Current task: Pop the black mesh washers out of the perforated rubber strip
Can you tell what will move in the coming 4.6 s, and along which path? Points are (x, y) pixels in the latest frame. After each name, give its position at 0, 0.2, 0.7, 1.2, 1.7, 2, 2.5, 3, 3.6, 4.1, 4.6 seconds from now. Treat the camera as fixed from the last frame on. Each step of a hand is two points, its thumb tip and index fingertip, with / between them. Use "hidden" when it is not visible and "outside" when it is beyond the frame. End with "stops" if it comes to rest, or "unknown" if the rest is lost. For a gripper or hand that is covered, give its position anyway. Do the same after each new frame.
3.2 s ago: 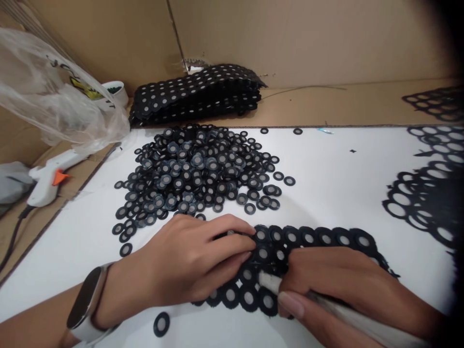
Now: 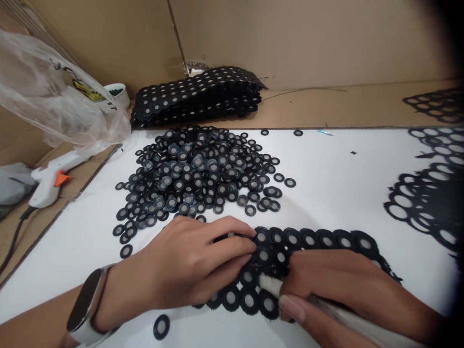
right hand: (289, 287)/(282, 304) (282, 288)/(292, 321) (285, 290)/(292, 325) (284, 291)/(288, 325) (290, 290)/(302, 326) (288, 291)/(298, 326) (293, 298)/(287, 321) (290, 298)/(294, 324) (289, 290)/(298, 326) (292, 292)/(288, 318) (285, 291)/(282, 318)

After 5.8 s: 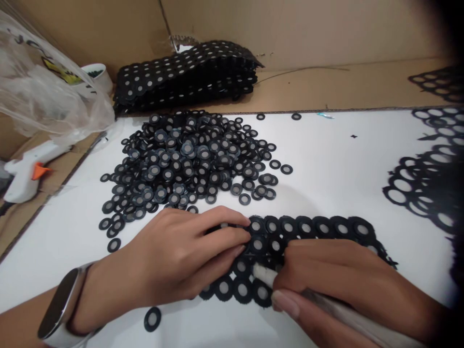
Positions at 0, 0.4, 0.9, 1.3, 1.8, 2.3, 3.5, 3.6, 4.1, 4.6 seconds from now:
white pen-shaped craft knife: (334, 308) (333, 309) (332, 312) (332, 313) (332, 313) (332, 313) (326, 313) (326, 315) (324, 313) (322, 312)
right hand: (281, 286)/(308, 319) (283, 289)/(311, 327) (281, 287)/(290, 321) (288, 288)/(306, 322) (286, 289)/(286, 318) (283, 285)/(294, 317) (244, 300)/(252, 284) (265, 299)/(266, 302) unknown

